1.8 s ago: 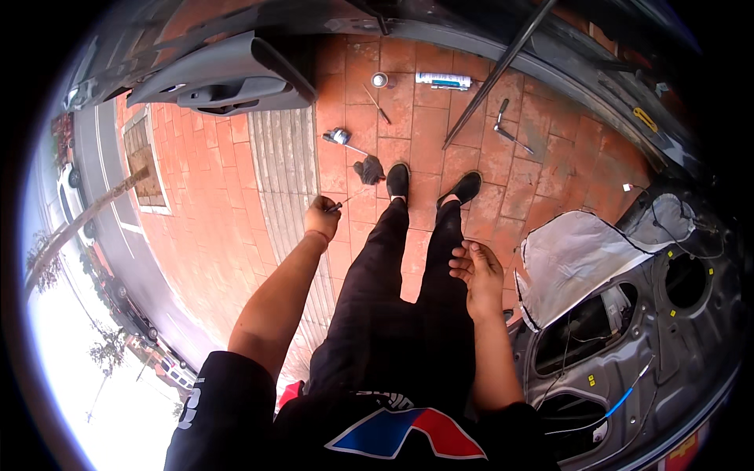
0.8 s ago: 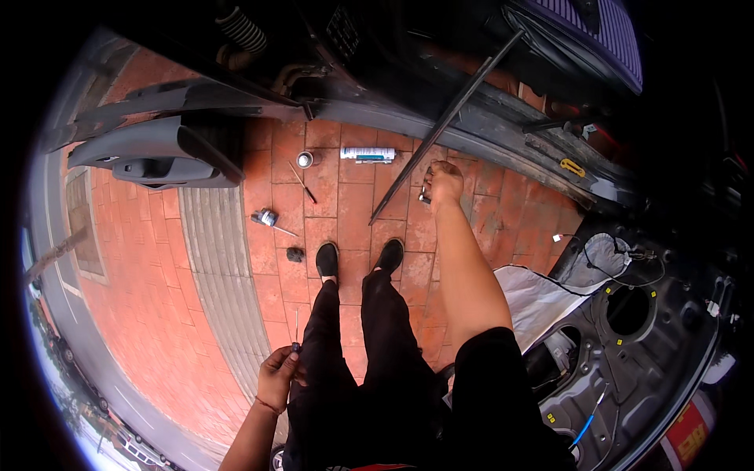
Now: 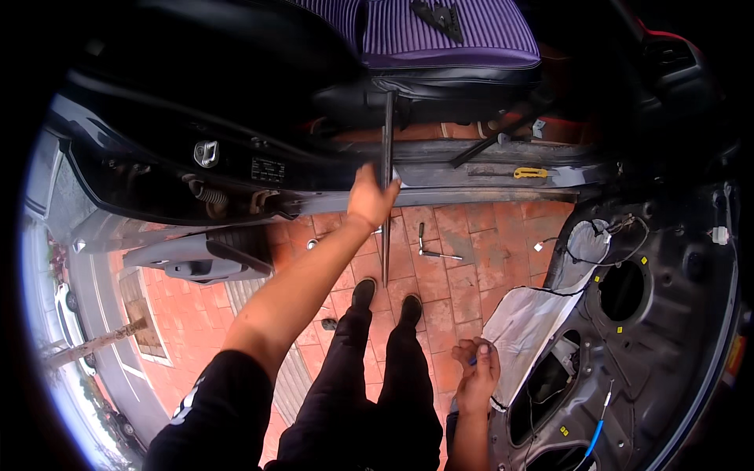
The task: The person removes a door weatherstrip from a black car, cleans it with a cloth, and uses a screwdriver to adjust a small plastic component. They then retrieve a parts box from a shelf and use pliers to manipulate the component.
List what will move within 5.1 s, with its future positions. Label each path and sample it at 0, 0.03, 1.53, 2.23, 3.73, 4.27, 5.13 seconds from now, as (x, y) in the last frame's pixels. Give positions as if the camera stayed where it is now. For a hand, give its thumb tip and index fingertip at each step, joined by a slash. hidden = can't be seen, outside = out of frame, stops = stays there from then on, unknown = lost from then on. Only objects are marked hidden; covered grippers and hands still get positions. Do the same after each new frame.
long black door weatherstrip: (388, 183) (388, 182) outside hidden outside outside hidden
left hand: (402, 196)/(381, 178) (396, 163)/(371, 150) unknown

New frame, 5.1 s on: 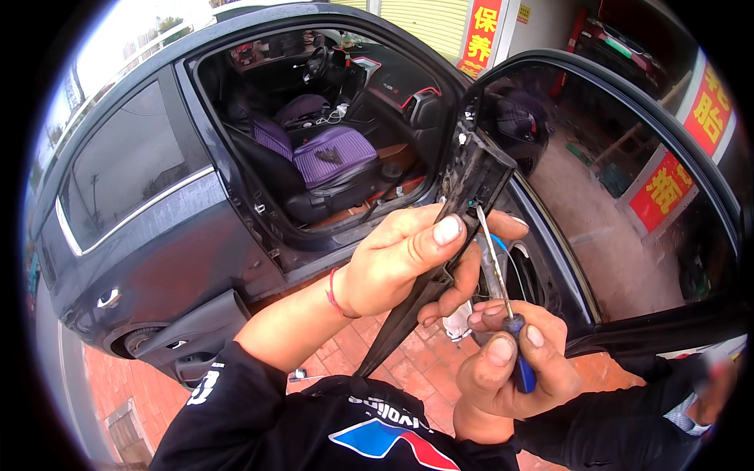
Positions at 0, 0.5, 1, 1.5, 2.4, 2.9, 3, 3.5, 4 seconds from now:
blue-handled flat screwdriver: (508, 306) (526, 286) (514, 298) (557, 308) (505, 294) (502, 315) (512, 313) (508, 339) (479, 348)
long black door weatherstrip: (431, 280) (444, 277) (438, 276) (502, 229) (431, 273) (442, 274) (442, 281) (399, 314) (434, 289)
left hand: (458, 214)/(507, 230) (467, 210)/(517, 221) (468, 203)/(510, 225) (507, 238)/(520, 235) (438, 277)/(455, 288) (446, 281)/(456, 283) (446, 286)/(455, 292) (442, 279)/(449, 303) (442, 292)/(455, 291)
right hand: (493, 345)/(526, 327) (538, 327)/(555, 297) (493, 331)/(543, 320) (533, 331)/(575, 331) (516, 302)/(548, 294) (503, 328)/(533, 327) (527, 318)/(546, 318) (512, 360)/(544, 348) (457, 371)/(489, 366)

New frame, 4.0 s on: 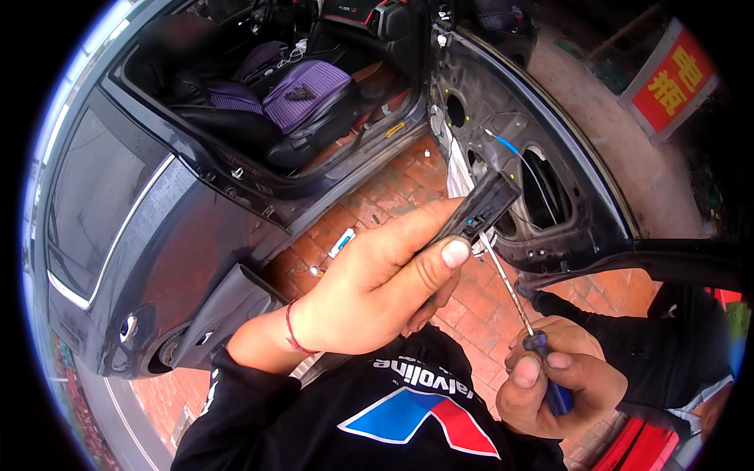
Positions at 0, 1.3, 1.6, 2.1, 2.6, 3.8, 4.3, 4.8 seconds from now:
blue-handled flat screwdriver: (528, 326) (503, 292) (493, 275) (507, 299) (497, 291) (490, 267) (492, 267) (500, 283)
long black door weatherstrip: (448, 235) (415, 284) (425, 303) (459, 221) (459, 235) (452, 209) (484, 204) (457, 214)
left hand: (461, 244)/(478, 230) (457, 226)/(482, 198) (463, 247)/(494, 228) (471, 235)/(493, 200) (478, 254)/(504, 212) (466, 214)/(471, 168) (477, 240)/(480, 154) (482, 225)/(493, 176)
right hand: (499, 360)/(544, 356) (498, 334)/(530, 315) (500, 320)/(518, 286) (491, 340)/(528, 311) (494, 331)/(490, 278) (476, 301)/(485, 252) (471, 285)/(492, 243) (478, 308)/(510, 264)

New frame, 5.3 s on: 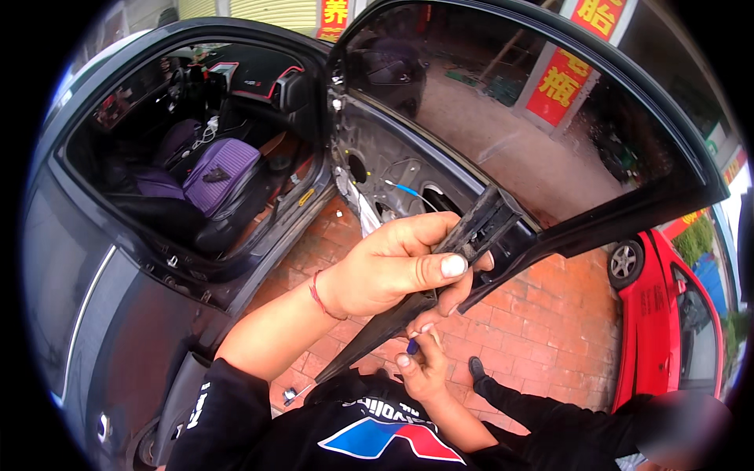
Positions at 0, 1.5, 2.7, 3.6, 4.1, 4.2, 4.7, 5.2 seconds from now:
blue-handled flat screwdriver: (415, 343) hidden (556, 208) (543, 182) stops
long black door weatherstrip: (415, 304) (635, 258) (561, 206) (552, 172) (554, 171) (554, 171) (553, 169) (553, 176)
left hand: (461, 262)/(479, 263) (634, 263)/(636, 247) (579, 198)/(569, 194) (570, 159)/(565, 158) (574, 157)/(566, 156) (574, 156)/(566, 155) (575, 152)/(567, 149) (582, 173)/(572, 168)
right hand: (397, 355)/(405, 323) (579, 299)/(586, 295) (562, 225)/(556, 218) (547, 187)/(538, 195) (547, 187)/(539, 192) (547, 187)/(539, 192) (545, 190)/(536, 191) (546, 189)/(531, 187)

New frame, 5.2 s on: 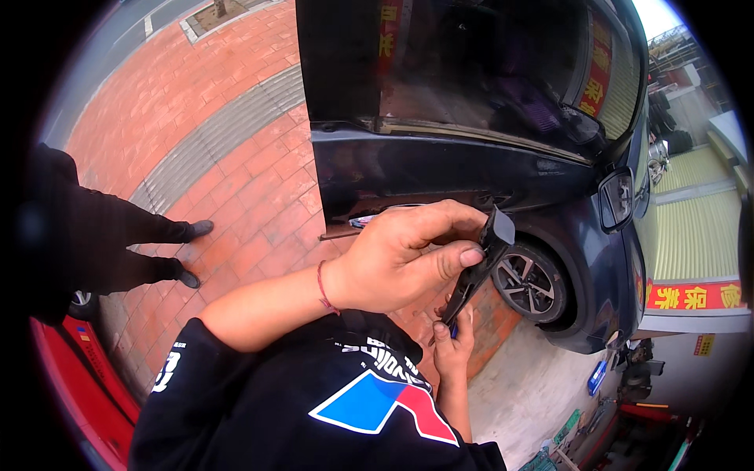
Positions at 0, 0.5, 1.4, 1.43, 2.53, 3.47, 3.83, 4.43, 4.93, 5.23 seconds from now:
blue-handled flat screwdriver: (455, 329) (486, 324) (565, 308) (565, 306) (570, 299) (523, 327) (539, 328) (532, 327) (530, 334) (529, 333)
long black door weatherstrip: (467, 283) (433, 296) (418, 293) (418, 292) (431, 284) (425, 296) (416, 296) (423, 299) stops
left hand: (470, 261)/(490, 227) (359, 305)/(379, 267) (272, 289)/(310, 244) (273, 287)/(312, 242) (303, 283)/(323, 243) (354, 247)/(353, 220) (342, 249)/(343, 220) (343, 252)/(349, 224) (348, 254)/(355, 224) (349, 253)/(356, 223)
right hand: (436, 321)/(448, 301) (483, 294)/(497, 292) (536, 267)/(548, 276) (537, 266)/(549, 276) (538, 267)/(549, 266) (500, 328)/(504, 316) (514, 326)/(517, 313) (506, 326)/(511, 315) stops

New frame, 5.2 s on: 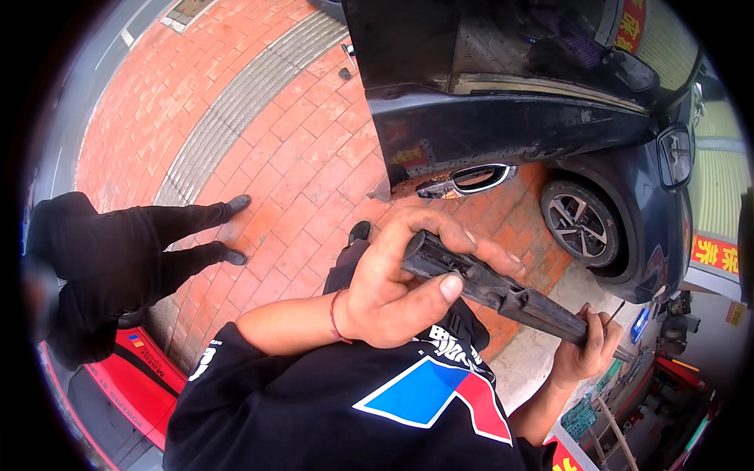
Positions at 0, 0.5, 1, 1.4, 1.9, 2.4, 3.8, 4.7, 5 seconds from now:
blue-handled flat screwdriver: (610, 319) (607, 317) (606, 292) (598, 309) (501, 407) outside outside outside outside
long black door weatherstrip: (523, 304) (523, 298) (509, 271) (515, 284) (523, 382) outside outside outside outside
left hand: (458, 281)/(467, 244) (456, 271)/(469, 237) (428, 236)/(434, 203) (448, 233)/(460, 197) (572, 374)/(590, 353) outside outside outside outside
right hand: (586, 311)/(595, 307) (581, 312)/(591, 308) (585, 297)/(591, 286) (571, 314)/(581, 306) (482, 394)/(498, 402) outside outside outside outside

